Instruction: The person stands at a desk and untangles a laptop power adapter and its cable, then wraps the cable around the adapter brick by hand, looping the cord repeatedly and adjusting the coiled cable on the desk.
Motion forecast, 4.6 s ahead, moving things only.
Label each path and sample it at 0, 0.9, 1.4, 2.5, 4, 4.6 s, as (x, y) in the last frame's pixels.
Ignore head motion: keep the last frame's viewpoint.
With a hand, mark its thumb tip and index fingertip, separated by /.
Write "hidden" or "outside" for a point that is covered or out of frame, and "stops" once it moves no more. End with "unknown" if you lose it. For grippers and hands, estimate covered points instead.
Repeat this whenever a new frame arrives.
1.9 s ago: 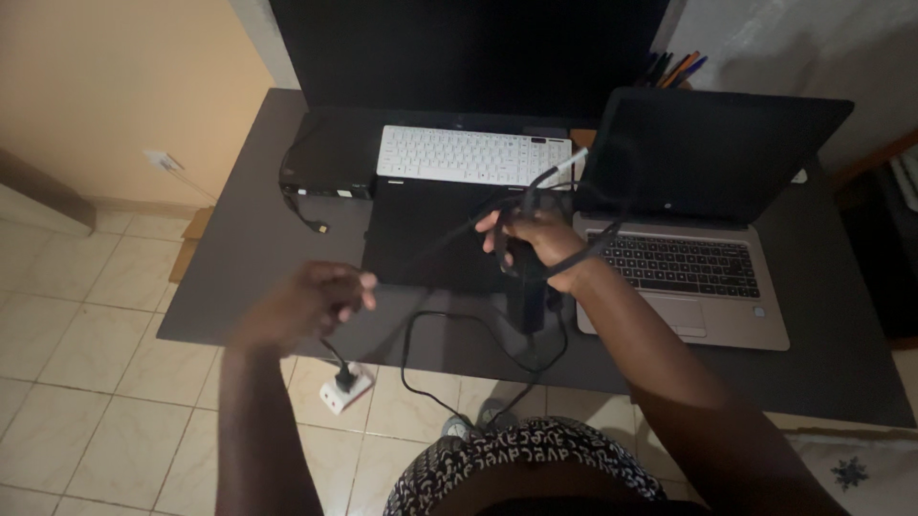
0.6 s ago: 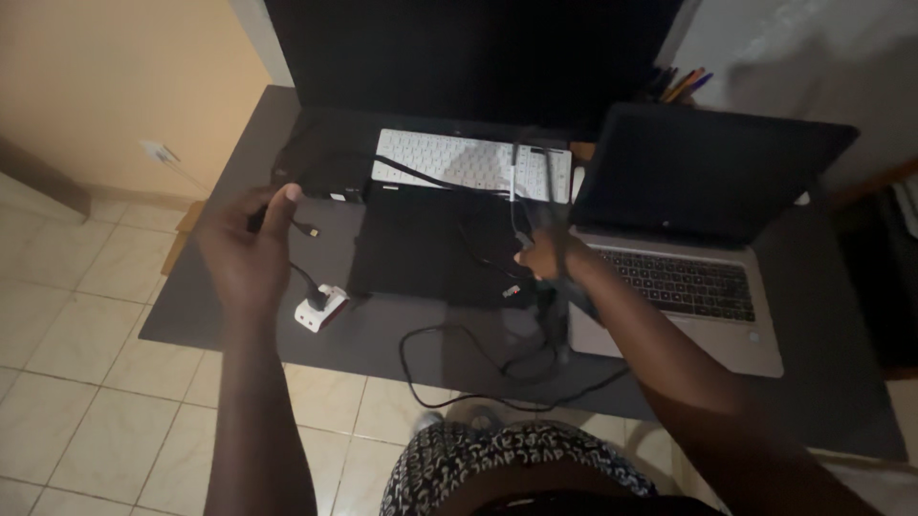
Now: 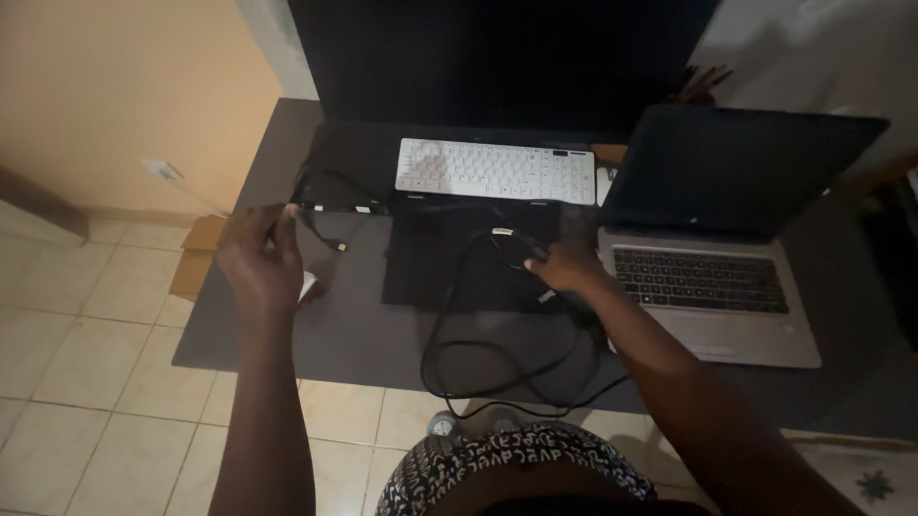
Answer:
black laptop power adapter with cable: (577, 304) (572, 317) (573, 310) (523, 256) (471, 192) (450, 186)
red and white plug adapter: (307, 287) (267, 267) (233, 255) (246, 255) stops
left hand: (290, 208)/(286, 213) (338, 292)/(338, 289) (338, 293)/(338, 287) (550, 290)/(551, 269) (456, 195)/(463, 194) (420, 192)/(441, 200)
right hand: (526, 264)/(552, 265) (525, 234)/(535, 262) (525, 230)/(535, 253) (477, 208)/(496, 205) (558, 245)/(544, 228) (561, 233)/(533, 242)

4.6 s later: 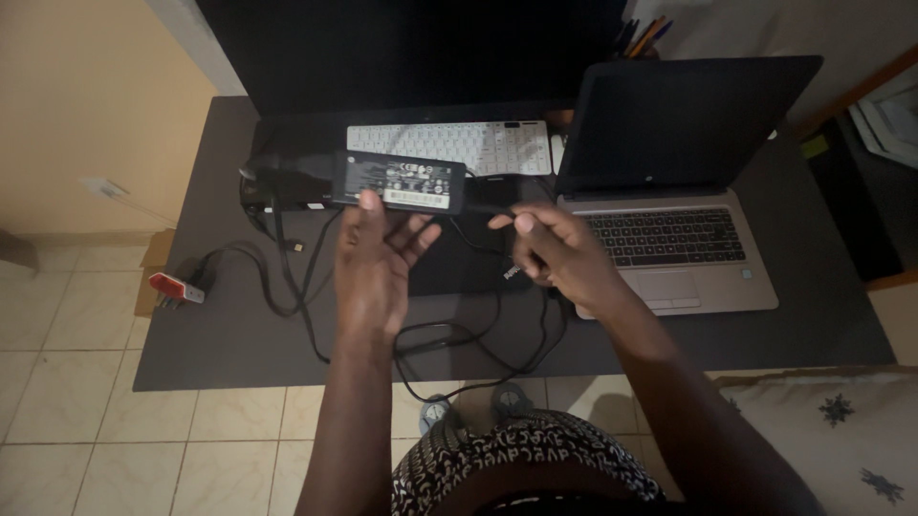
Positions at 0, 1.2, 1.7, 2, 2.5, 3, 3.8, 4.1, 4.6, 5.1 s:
black laptop power adapter with cable: (400, 182) (312, 202) (351, 208) (418, 207) (443, 212) (436, 177) (436, 183) (466, 191) (470, 190) (440, 182)
left hand: (366, 194)/(393, 197) (257, 197)/(304, 173) (307, 193)/(345, 185) (400, 203)/(397, 180) (458, 222)/(404, 182) (396, 188)/(391, 177) (344, 193)/(395, 160) (426, 207)/(431, 167) (388, 193)/(418, 178) (335, 200)/(398, 184)
right hand: (523, 218)/(497, 230) (530, 184)/(543, 193) (521, 167)/(533, 184) (507, 158)/(512, 175) (490, 181)/(465, 169) (442, 232)/(430, 177) (444, 253)/(433, 205) (446, 242)/(441, 238) (437, 270)/(424, 244) (460, 259)/(482, 271)

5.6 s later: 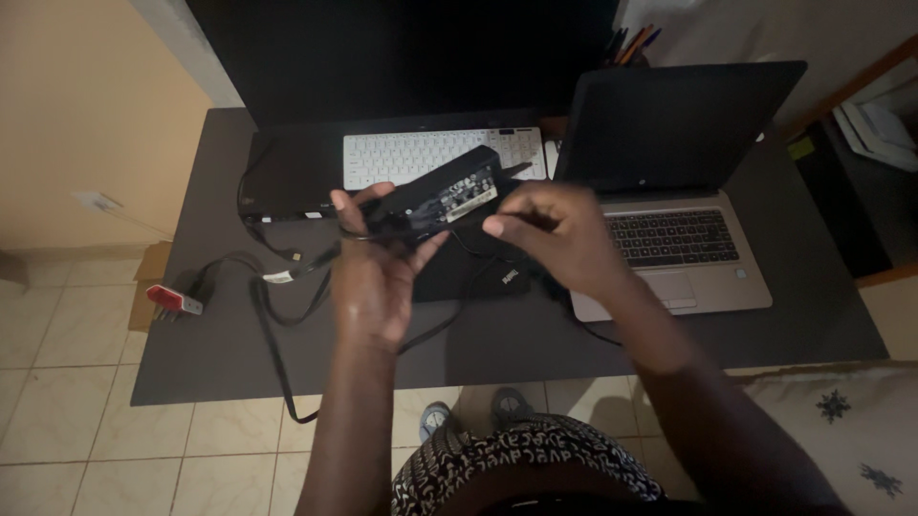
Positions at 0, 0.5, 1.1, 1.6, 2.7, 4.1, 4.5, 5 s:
black laptop power adapter with cable: (442, 193) (373, 180) (395, 178) (384, 167) (429, 221) (455, 225) (457, 225) (444, 227)
left hand: (330, 200)/(389, 192) (247, 196)/(316, 188) (272, 187)/(345, 175) (248, 183)/(337, 172) (304, 184)/(353, 204) (374, 197)/(384, 206) (375, 202)/(383, 214) (337, 197)/(366, 213)
right hand: (494, 228)/(505, 232) (563, 181)/(574, 194) (534, 226)/(522, 218) (505, 280)/(498, 277) (494, 272)/(488, 278) (515, 239)/(495, 264) (545, 207)/(489, 249) (518, 221)/(488, 196)

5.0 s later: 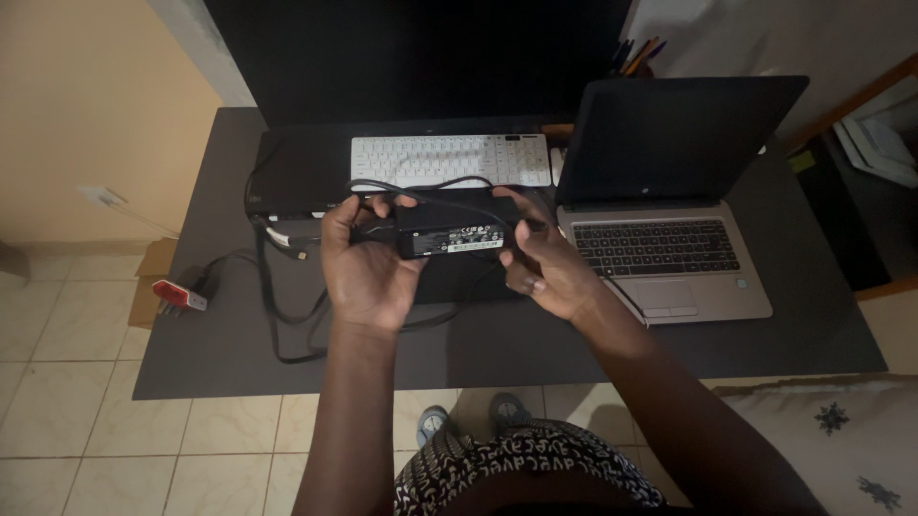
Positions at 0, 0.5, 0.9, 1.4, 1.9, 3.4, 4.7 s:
black laptop power adapter with cable: (452, 229) (435, 259) (461, 283) (464, 270) (474, 263) (428, 261) (431, 270)
left hand: (348, 197)/(375, 213) (336, 206)/(357, 229) (342, 186)/(388, 228) (348, 182)/(401, 221) (450, 215)/(435, 201) (391, 206)/(386, 182) (422, 208)/(407, 190)
right hand: (526, 225)/(496, 199) (497, 233)/(504, 212) (500, 239)/(489, 222) (465, 310)/(466, 269) (462, 277)/(482, 222) (488, 276)/(480, 260) (492, 269)/(483, 269)

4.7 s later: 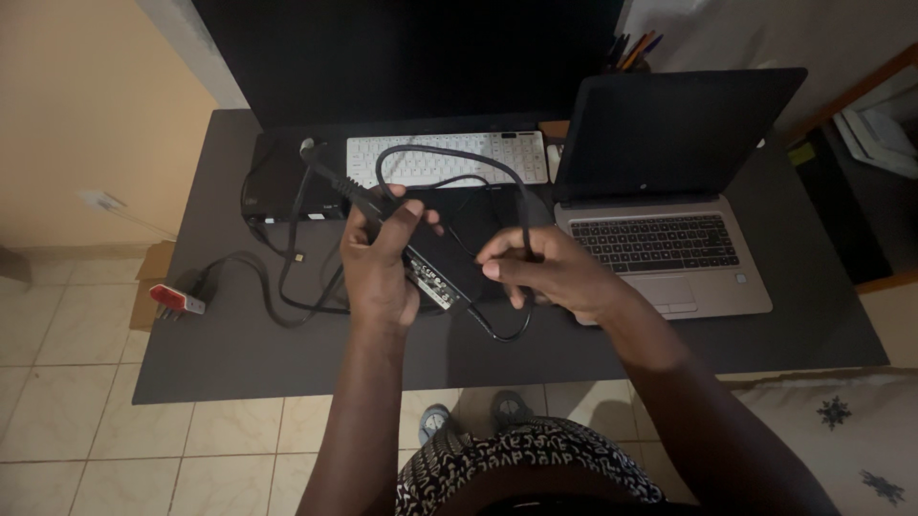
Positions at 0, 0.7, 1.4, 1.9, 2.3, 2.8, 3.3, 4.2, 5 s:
black laptop power adapter with cable: (426, 269) (449, 273) (445, 278) (450, 279) (453, 278) (450, 280) (453, 267) (467, 286) (455, 280)
left hand: (415, 207)/(400, 189) (439, 213)/(421, 202) (434, 223)/(415, 209) (443, 224)/(425, 207) (451, 225)/(428, 209) (429, 217)/(417, 203) (411, 200)/(406, 199) (463, 229)/(456, 190) (448, 227)/(430, 204)
right hand: (487, 267)/(479, 267) (477, 263)/(465, 250) (525, 200)/(520, 159) (497, 227)/(479, 202) (485, 244)/(467, 221) (504, 227)/(487, 196) (477, 298)/(473, 228) (486, 254)/(471, 223) (473, 265)/(490, 285)

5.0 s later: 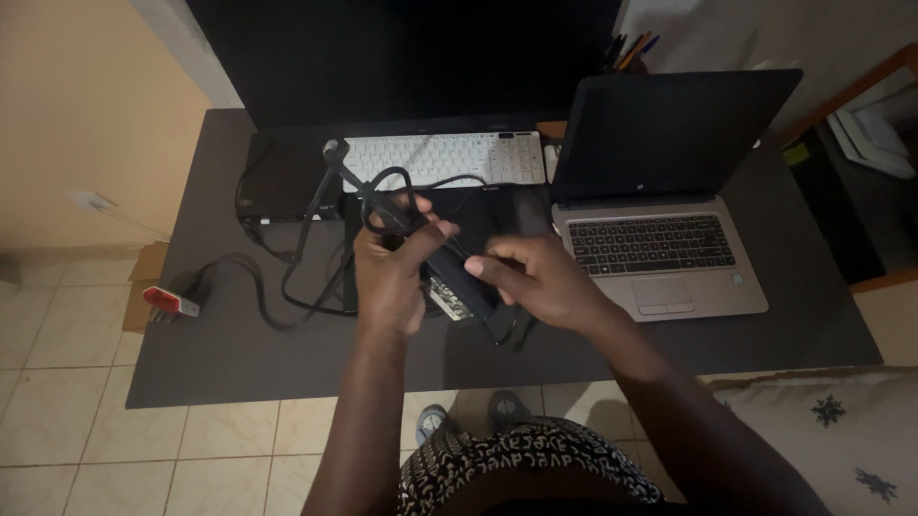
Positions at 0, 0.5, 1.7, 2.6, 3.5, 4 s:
black laptop power adapter with cable: (450, 281) (454, 281) (422, 263) (359, 254) (307, 248) (365, 257)
left hand: (443, 228)/(425, 205) (445, 228)/(425, 197) (426, 212)/(417, 192) (369, 209)/(349, 194) (301, 201)/(291, 200) (387, 226)/(375, 215)
right hand: (469, 267)/(485, 287) (468, 263)/(465, 249) (472, 301)/(472, 271) (544, 209)/(532, 215) (565, 228)/(576, 240) (541, 265)/(551, 262)

